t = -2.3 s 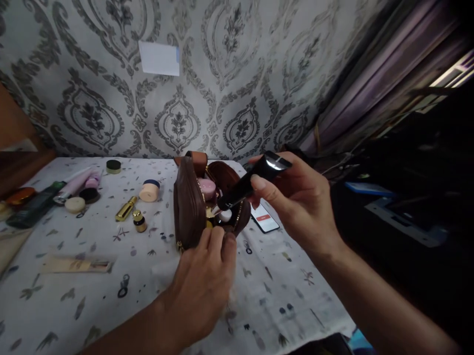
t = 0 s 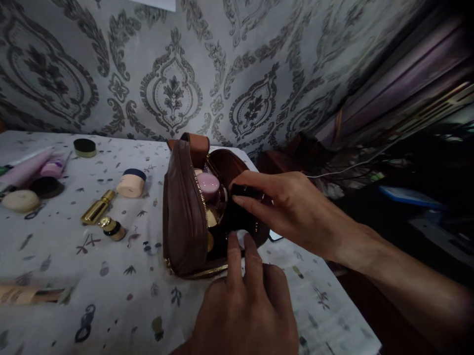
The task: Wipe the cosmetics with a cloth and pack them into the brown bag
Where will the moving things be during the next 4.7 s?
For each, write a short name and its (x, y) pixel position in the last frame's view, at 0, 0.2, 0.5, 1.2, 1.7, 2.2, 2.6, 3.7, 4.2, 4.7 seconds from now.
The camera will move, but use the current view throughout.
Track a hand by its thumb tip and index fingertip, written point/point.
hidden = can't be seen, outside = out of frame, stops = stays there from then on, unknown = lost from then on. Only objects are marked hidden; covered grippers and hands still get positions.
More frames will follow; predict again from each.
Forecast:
black cosmetic tube: (241, 200) (239, 202) (240, 204) (231, 219) (235, 234) (227, 234) (224, 229) (216, 218) (226, 217) (227, 217)
white cloth: (241, 238) (244, 239) (247, 240) (191, 305) (239, 279) (217, 223) (243, 223) hidden (220, 185) (235, 207)
left hand: (255, 278)/(258, 264) (258, 277)/(259, 268) (259, 280)/(259, 268) (270, 282)/(262, 266) (278, 292)/(274, 287) (208, 224)/(222, 224) (244, 232)/(245, 233) unknown
right hand: (236, 197)/(231, 200) (236, 192)/(234, 196) (231, 194)/(237, 194) (226, 220)/(213, 219) (231, 231)/(235, 240) (242, 245)/(238, 244) (267, 246)/(236, 226) (240, 227)/(240, 240) (260, 229)/(251, 248) (254, 230)/(248, 248)

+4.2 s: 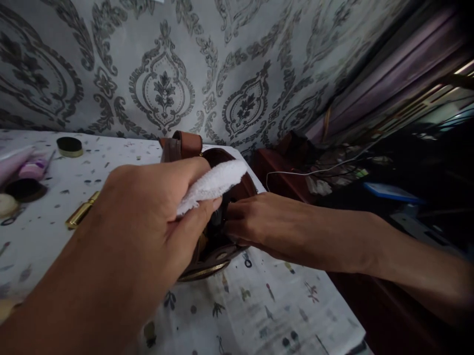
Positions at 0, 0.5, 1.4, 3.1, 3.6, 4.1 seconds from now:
white cloth: (212, 184) (228, 206) (216, 199) (85, 291) stops
left hand: (206, 186)/(207, 199) (209, 204)/(201, 229) (224, 205)/(213, 220) unknown

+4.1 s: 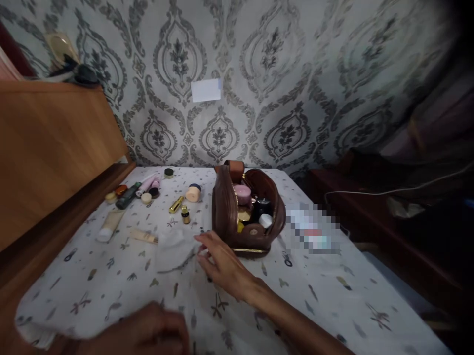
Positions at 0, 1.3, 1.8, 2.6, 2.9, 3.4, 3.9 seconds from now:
white cloth: (175, 250) (146, 240) (129, 241) hidden hidden hidden hidden
slim beige tube with metallic cap: (143, 236) (155, 240) (152, 232) (151, 232) (152, 233) (153, 234) (159, 239)
left hand: (181, 330)/(184, 328) (131, 236)/(137, 230) (114, 228)/(119, 220) (112, 216)/(113, 219) (142, 196)/(141, 196) (177, 190)/(176, 186) (198, 189)/(193, 187)
right hand: (199, 256)/(191, 239) (161, 248)/(156, 240) (162, 240)/(157, 240) (165, 237)/(161, 236) stops

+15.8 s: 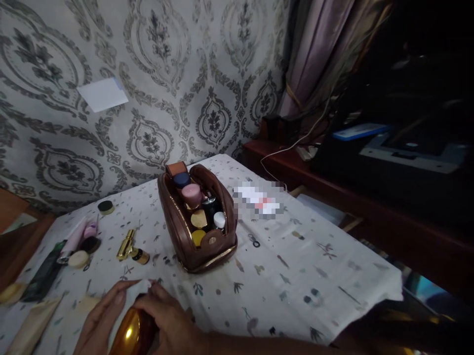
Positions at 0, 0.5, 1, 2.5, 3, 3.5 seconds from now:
white cloth: (133, 298) (122, 300) (138, 280) (116, 313) (118, 314) (121, 316)
dark red jar with amber-gold lid: (133, 332) (134, 323) (140, 307) (127, 310) (138, 301) (141, 302)
left hand: (126, 301)/(134, 281) (134, 321)/(135, 283) (141, 298)/(133, 282) (119, 284)/(126, 287) unknown
right hand: outside/(121, 319) outside/(125, 294) (123, 341)/(133, 286) (120, 346)/(129, 290) (126, 336)/(136, 285) (131, 309)/(149, 294)

